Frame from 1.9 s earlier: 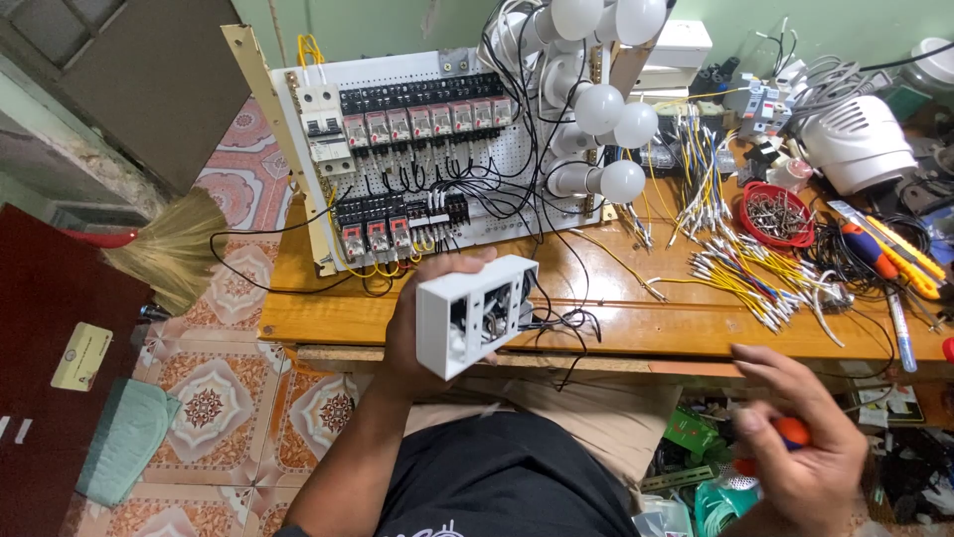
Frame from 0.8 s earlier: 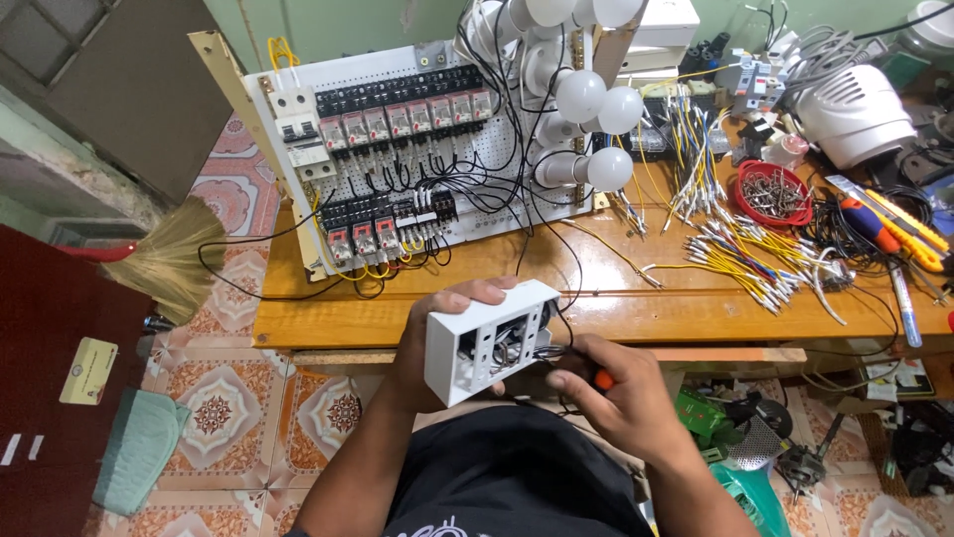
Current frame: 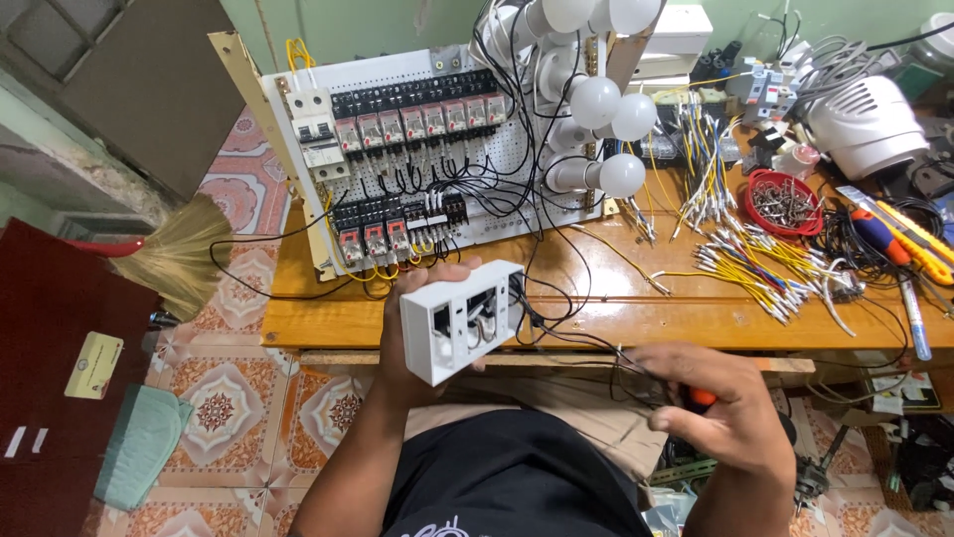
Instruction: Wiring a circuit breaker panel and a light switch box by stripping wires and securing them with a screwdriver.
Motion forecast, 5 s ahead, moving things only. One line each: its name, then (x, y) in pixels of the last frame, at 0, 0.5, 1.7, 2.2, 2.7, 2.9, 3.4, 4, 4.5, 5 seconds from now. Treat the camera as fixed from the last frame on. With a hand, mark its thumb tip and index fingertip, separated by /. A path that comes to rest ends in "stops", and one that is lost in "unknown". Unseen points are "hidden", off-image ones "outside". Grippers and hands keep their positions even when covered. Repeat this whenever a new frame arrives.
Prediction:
white light switch box: (461, 321) (513, 370) (467, 352) (452, 334) (456, 303) (463, 320) (474, 364) (458, 353) (459, 358) (458, 340)
orange and blue screwdriver: (699, 397) (625, 367) (566, 379) (621, 382) (602, 388) (593, 382) (594, 385) (566, 402) (576, 392) hidden
bunch of black wires: (589, 346) (573, 373) (530, 370) (555, 357) (539, 349) (535, 369) (538, 372) (515, 373) (520, 362) (554, 291)
left hand: (489, 361)/(424, 277) (521, 413)/(498, 335) (475, 402)/(448, 318) (432, 387)/(433, 282) (439, 331)/(434, 268) (455, 358)/(427, 264) (478, 424)/(446, 306) (483, 377)/(487, 340) (482, 375)/(466, 330) (471, 321)/(451, 277)
right hand: (646, 420)/(639, 367) (579, 348)/(578, 351) (516, 376)/(516, 371) (577, 361)/(577, 363) (550, 375)/(560, 371) (539, 384)/(549, 321) (545, 379)/(549, 386) (515, 375)/(520, 382) (521, 386)/(544, 392) (595, 313)/(605, 304)

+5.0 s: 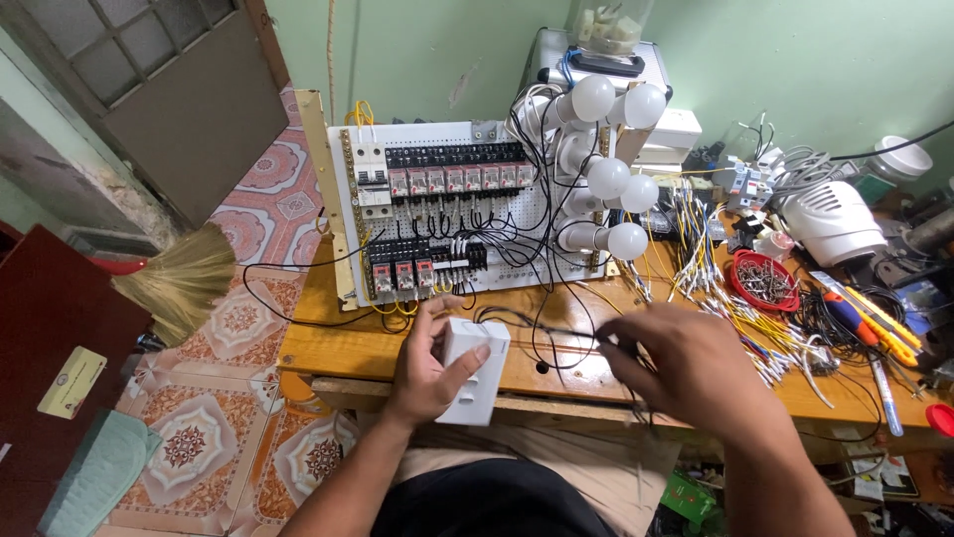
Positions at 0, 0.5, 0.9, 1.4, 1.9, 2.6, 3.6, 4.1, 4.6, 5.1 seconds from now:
white light switch box: (473, 373) (454, 369) (451, 361) (462, 351) (465, 357) (472, 359) (474, 365) (479, 362) stops
bunch of black wires: (566, 331) (521, 320) (503, 299) (504, 294) (513, 326) (493, 306) (562, 301) (598, 311) (589, 326) (571, 347)
left hand: (487, 355)/(470, 315) (460, 336)/(448, 314) (470, 336)/(463, 317) (480, 319)/(466, 305) (469, 321)/(463, 302) (459, 323)/(457, 296) (489, 311)/(505, 304) (487, 307)/(505, 304) (503, 310)/(512, 293) (518, 313)/(519, 305)
right hand: (602, 353)/(611, 346) (523, 312)/(517, 314) (499, 300)/(506, 297) (505, 290)/(513, 290) (492, 302)/(498, 312) (497, 319)/(494, 305) (600, 313)/(606, 304) (677, 326)/(675, 330) (641, 375)/(633, 339) (618, 375)/(620, 338)

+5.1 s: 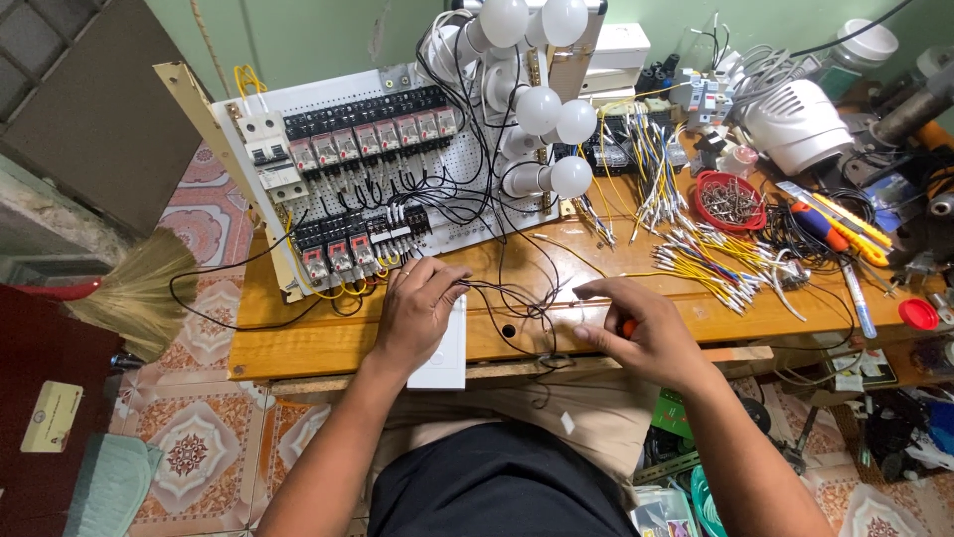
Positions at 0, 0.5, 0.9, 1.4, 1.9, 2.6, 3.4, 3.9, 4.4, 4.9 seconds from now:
orange and blue screwdriver: hidden hidden hidden hidden (554, 254) (462, 200) (454, 225) (452, 230) (458, 219) (468, 242)
bunch of black wires: (529, 310) (519, 304) (512, 300) (506, 294) (495, 300) (470, 287) (477, 291) (470, 291) (468, 291) (481, 298)
left hand: (468, 284)/(470, 275) (460, 278)/(461, 278) (458, 278)/(457, 279) (447, 275)/(457, 270) (460, 279)/(429, 229) (366, 217)/(346, 199) (401, 206)/(408, 201) (402, 222)/(396, 205) (364, 205)/(363, 194) (406, 215)/(405, 204)
right hand: (579, 332)/(578, 293) (569, 285)/(562, 267) (522, 317)/(521, 287) (528, 295)/(527, 288) (499, 255)/(498, 235) (411, 200)/(409, 189) (414, 227)/(405, 224) (412, 234)/(409, 239) (417, 231)/(415, 215) (418, 225)/(405, 236)

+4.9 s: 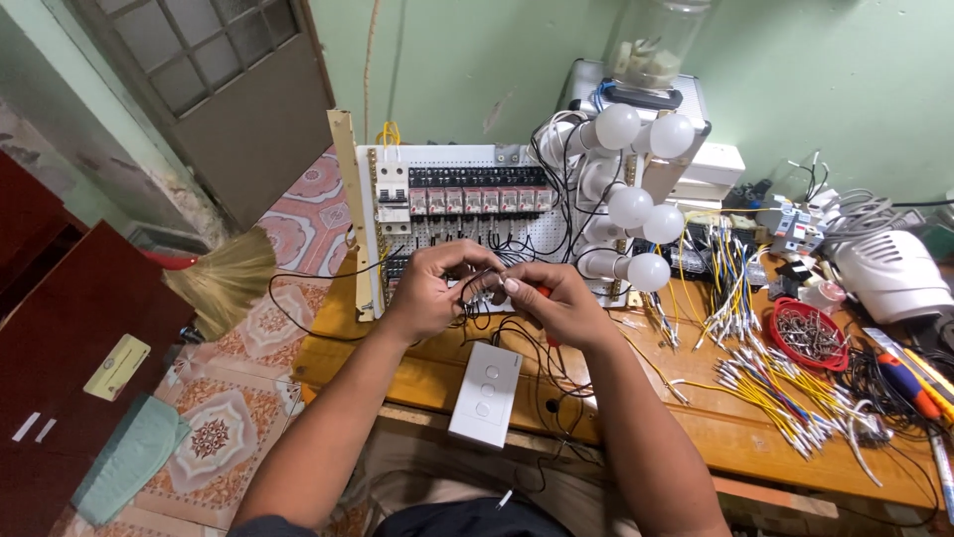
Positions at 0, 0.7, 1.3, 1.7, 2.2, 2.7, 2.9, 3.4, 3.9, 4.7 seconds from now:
orange and blue screwdriver: (547, 310) (556, 331) (547, 307) (541, 291) (536, 290) (550, 273) (562, 271) (537, 287) (542, 321) (459, 318)
bunch of black wires: (549, 365) (543, 369) (544, 369) (541, 365) (538, 362) (541, 365) (542, 364) (545, 383) (540, 385) (547, 369)
left hand: (501, 273)/(503, 264) (519, 280)/(516, 272) (503, 271)/(496, 259) (502, 267)/(502, 253) (457, 246)/(462, 239) (453, 263)/(460, 258) (446, 263)/(452, 251) (450, 259)/(449, 254) (447, 253)/(451, 245) (448, 253)/(454, 243)
right hand: (506, 284)/(492, 291) (520, 285)/(519, 295) (504, 282)/(510, 279) (508, 276)/(507, 277) (496, 277)/(496, 267) (535, 285)/(516, 264) (547, 268)/(538, 245) (519, 275)/(502, 262) (513, 302)/(503, 287) (447, 347)/(438, 341)

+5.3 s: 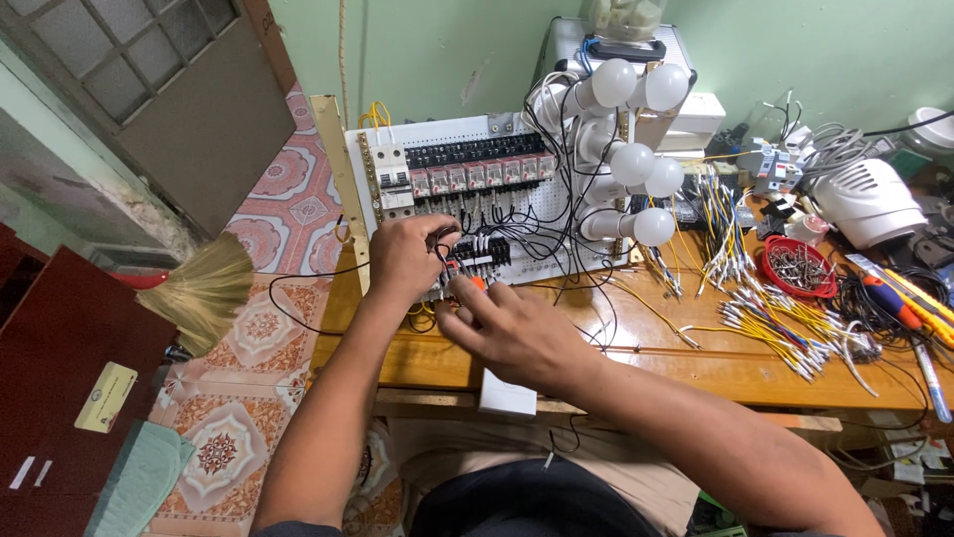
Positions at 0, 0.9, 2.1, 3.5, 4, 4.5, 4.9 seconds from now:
orange and blue screwdriver: (474, 288) (475, 299) (488, 297) (525, 298) (506, 299) (489, 294) (488, 287)
left hand: (455, 233)/(459, 221) (452, 232)/(458, 221) (454, 233)/(460, 222) (460, 244)/(464, 240) stops
right hand: (474, 320)/(443, 312) (471, 320)/(459, 308) (490, 315)/(468, 305) (523, 308)/(519, 316) (495, 312)/(489, 309) (484, 323)/(469, 297) (496, 320)/(473, 290)

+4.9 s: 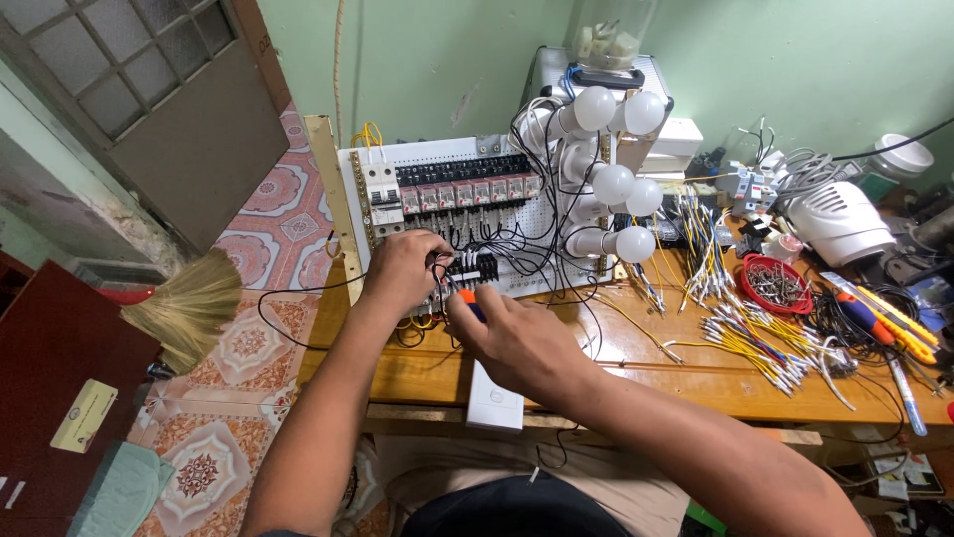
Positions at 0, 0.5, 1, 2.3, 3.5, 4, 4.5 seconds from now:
white light switch box: (495, 391) (495, 391) (495, 391) (495, 384) (504, 372) stops
orange and blue screwdriver: (471, 303) (468, 304) (474, 302) (542, 408) stops
bunch of black wires: (569, 346) (570, 345) (569, 343) (533, 342) (485, 343) stops
left hand: (441, 261)/(449, 259) (441, 262)/(450, 257) (440, 262)/(450, 258) (407, 317)/(399, 309) (395, 346)/(381, 333) (461, 383)/(433, 335) (466, 382)/(460, 346)
right hand: (479, 335)/(457, 306) (471, 336)/(449, 307) (470, 330)/(451, 302) (498, 442)/(531, 390) (544, 392)/(520, 379) (541, 399)/(515, 385) (538, 401)/(518, 390)

